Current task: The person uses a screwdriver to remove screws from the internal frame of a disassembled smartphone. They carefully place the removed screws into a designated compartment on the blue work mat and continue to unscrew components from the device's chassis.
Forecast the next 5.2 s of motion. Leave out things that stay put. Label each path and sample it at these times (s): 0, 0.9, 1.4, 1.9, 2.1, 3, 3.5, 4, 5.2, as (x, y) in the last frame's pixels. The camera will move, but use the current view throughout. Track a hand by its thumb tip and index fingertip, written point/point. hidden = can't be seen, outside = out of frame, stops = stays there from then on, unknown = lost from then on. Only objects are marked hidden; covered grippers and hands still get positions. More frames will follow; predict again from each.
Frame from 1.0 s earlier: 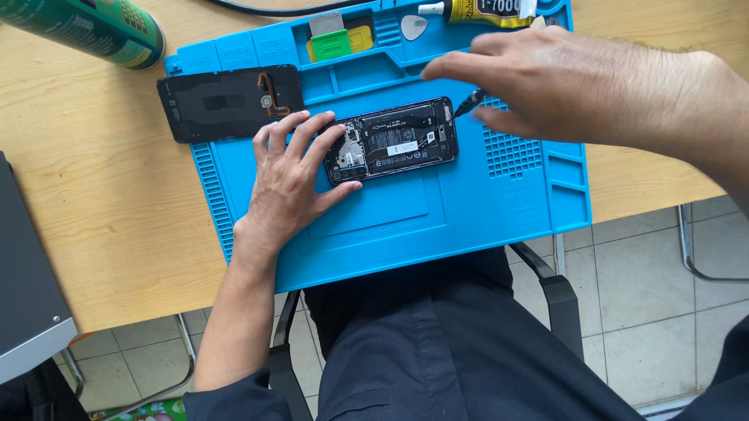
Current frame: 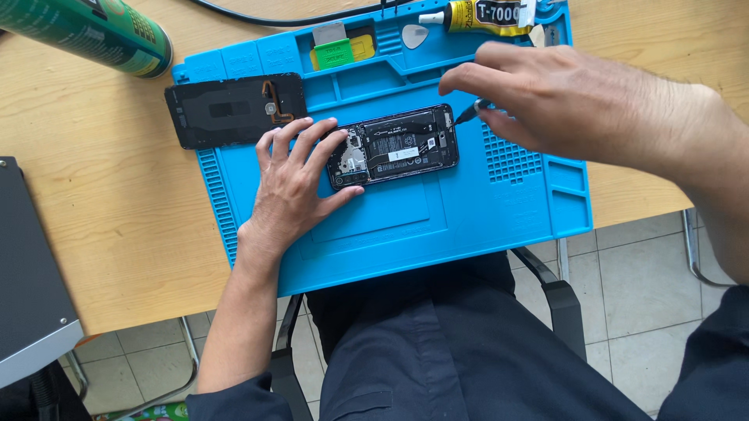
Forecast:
precision screwdriver: (477, 106) (506, 158) (490, 137) (468, 132) (483, 123) (481, 135) (491, 137) (507, 166) hidden
right hand: (480, 130)/(449, 89) (521, 176)/(515, 161) (499, 143)/(522, 144) (471, 152)/(458, 108) (486, 154)/(435, 102) (493, 153)/(469, 117) (500, 166)/(482, 128) (527, 190)/(516, 172) (512, 179)/(462, 158)

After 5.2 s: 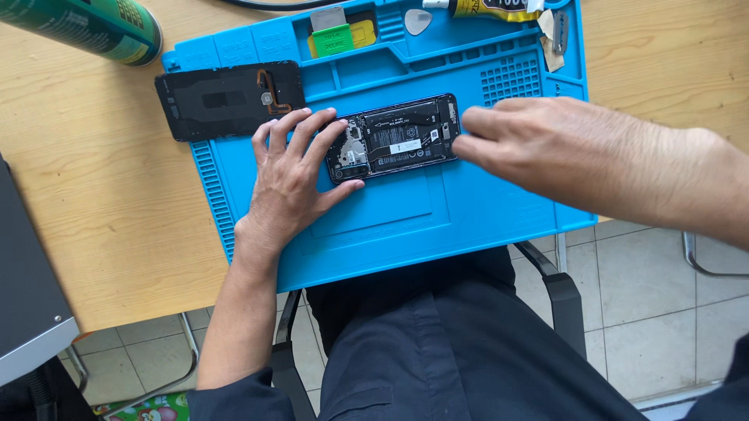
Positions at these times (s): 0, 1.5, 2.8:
precision screwdriver: hidden (496, 149) (520, 127)
right hand: (519, 171)/(467, 149) (516, 160)/(495, 140) (533, 140)/(527, 128)

